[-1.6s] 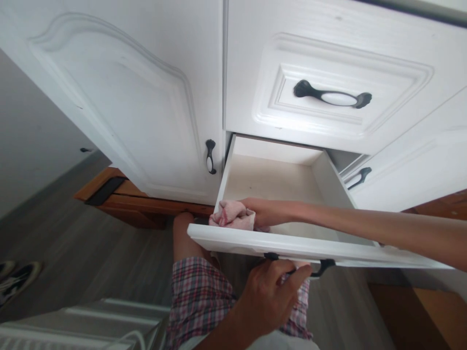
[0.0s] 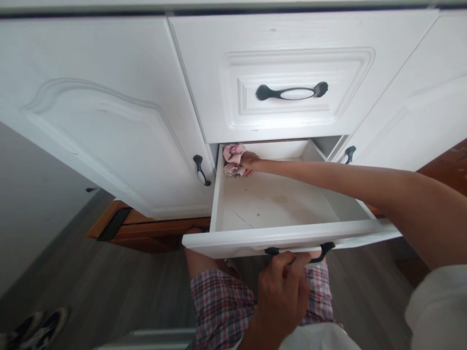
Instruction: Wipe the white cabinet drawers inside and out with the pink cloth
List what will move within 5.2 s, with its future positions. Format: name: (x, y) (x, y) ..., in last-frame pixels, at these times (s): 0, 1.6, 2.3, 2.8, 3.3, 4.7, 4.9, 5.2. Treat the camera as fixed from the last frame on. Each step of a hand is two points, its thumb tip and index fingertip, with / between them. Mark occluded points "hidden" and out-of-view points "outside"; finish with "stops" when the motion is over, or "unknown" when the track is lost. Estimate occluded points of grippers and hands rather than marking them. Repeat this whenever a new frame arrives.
pink patterned cloth: (234, 160) (271, 161) (301, 180) hidden hidden hidden (385, 282) (381, 232)
white drawer with black handle: (292, 240) (300, 239) (300, 240) (296, 243) (298, 242) (294, 230) (286, 214) (277, 184)
left hand: (297, 272)/(305, 257) (292, 267)/(302, 256) (294, 271)/(305, 256) (294, 271)/(303, 256) (295, 270)/(304, 257) (290, 254)/(297, 243) (286, 235)/(292, 222) (282, 206)/(286, 194)
right hand: (230, 162)/(237, 168) (275, 161)/(271, 161) (309, 178)/(296, 170) unknown

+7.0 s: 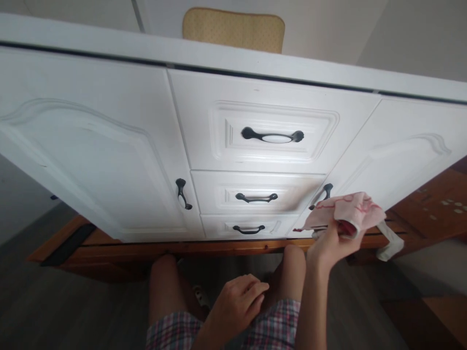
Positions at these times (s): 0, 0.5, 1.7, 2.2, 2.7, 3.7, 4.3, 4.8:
pink patterned cloth: (252, 207) (209, 181) (209, 205) (278, 286) (285, 314) (337, 292) (241, 240) (229, 234)
white drawer with black handle: (249, 227) (249, 227) (249, 227) (249, 227) (250, 228) (254, 260) (254, 279) (252, 294)
left hand: (259, 294)/(267, 289) (227, 312)/(235, 312) (237, 316)/(240, 317) (235, 298)/(242, 300) (247, 247)/(249, 229) (253, 291)/(253, 265) (254, 307)/(255, 285) (256, 327)/(254, 304)

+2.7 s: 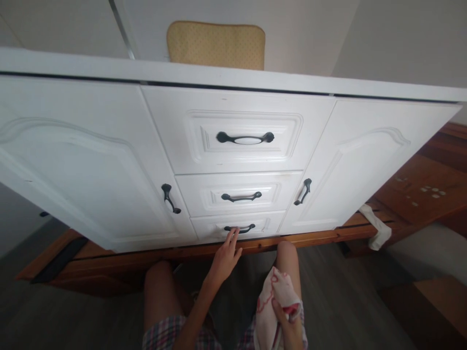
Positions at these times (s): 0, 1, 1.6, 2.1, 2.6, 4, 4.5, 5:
pink patterned cloth: (276, 306) (319, 279) (230, 239) (220, 235) (214, 232) (234, 244) (247, 242) (250, 221)
white drawer with black handle: (239, 227) (242, 256) (241, 274) (240, 288) (240, 294) (244, 292) stops
left hand: (238, 246)/(240, 228) (244, 287)/(243, 263) (245, 302)/(246, 281) (247, 321)/(245, 299) (248, 327)/(247, 308) (248, 327)/(248, 309) (247, 324)/(248, 310) (247, 327)/(249, 306)
right hand: (275, 298)/(277, 291) (310, 280)/(322, 268) (239, 239)/(232, 233) unknown

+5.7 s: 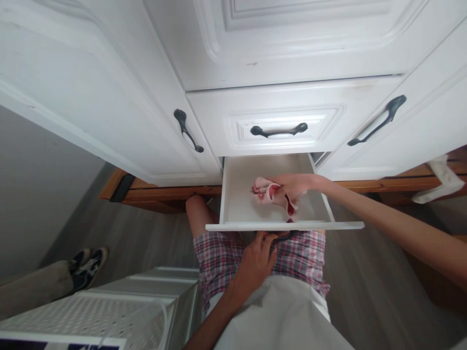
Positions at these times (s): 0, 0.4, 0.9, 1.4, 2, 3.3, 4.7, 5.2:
pink patterned cloth: (273, 193) (247, 190) (248, 168) (232, 177) (260, 212) (236, 163) (297, 213) (239, 211)
left hand: (273, 249)/(277, 238) (269, 248)/(277, 238) (266, 244)/(276, 236) (265, 244)/(277, 237) (264, 243)/(277, 236) (271, 244)/(278, 238) (265, 242)/(275, 237) (265, 243)/(274, 237)
right hand: (276, 198)/(263, 189) (256, 193)/(250, 186) (244, 164)/(241, 160) (230, 186)/(228, 179) (273, 217)/(264, 218) (244, 165)/(235, 166) (283, 216)/(283, 214) (241, 217)/(248, 216)

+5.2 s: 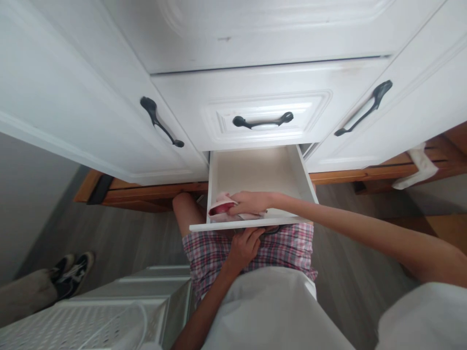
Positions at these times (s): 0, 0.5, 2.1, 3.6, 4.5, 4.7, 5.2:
pink patterned cloth: (226, 208) (341, 210) hidden (208, 164) (318, 174) (313, 190) (299, 224)
white drawer with black handle: (258, 224) (259, 210) (256, 163) stops
left hand: (255, 237)/(264, 231) (255, 220)/(261, 217) (226, 212)/(228, 205) (229, 220)/(236, 220) (231, 213)/(239, 212) (235, 206)/(243, 205) (237, 149)/(245, 132)
right hand: (228, 214)/(236, 213) (340, 209)/(327, 191) unknown

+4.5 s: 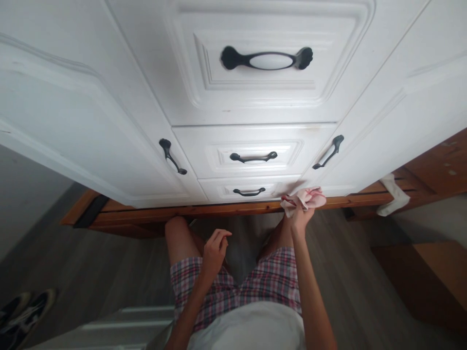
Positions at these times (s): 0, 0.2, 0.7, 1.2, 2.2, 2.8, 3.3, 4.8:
pink patterned cloth: (304, 200) (300, 215) (289, 250) (302, 244) (328, 110) (217, 151) (222, 204) (261, 209)
white drawer with black handle: (253, 152) (253, 152) (253, 152) (253, 152) (263, 198) (272, 236) (272, 237) (268, 239)
left hand: (224, 238)/(232, 237) (228, 230)/(236, 229) (232, 179)/(239, 166) (246, 171)/(252, 159) (255, 225)/(260, 215) (257, 265)/(268, 252) (257, 267)/(268, 256) (256, 269)/(266, 257)
right hand: (297, 200)/(304, 195) (301, 213)/(306, 209) (285, 247)/(287, 241) (301, 240)/(305, 236) (315, 135)/(308, 129) (225, 151)/(212, 145) (236, 196)/(210, 199) (283, 200)/(264, 204)

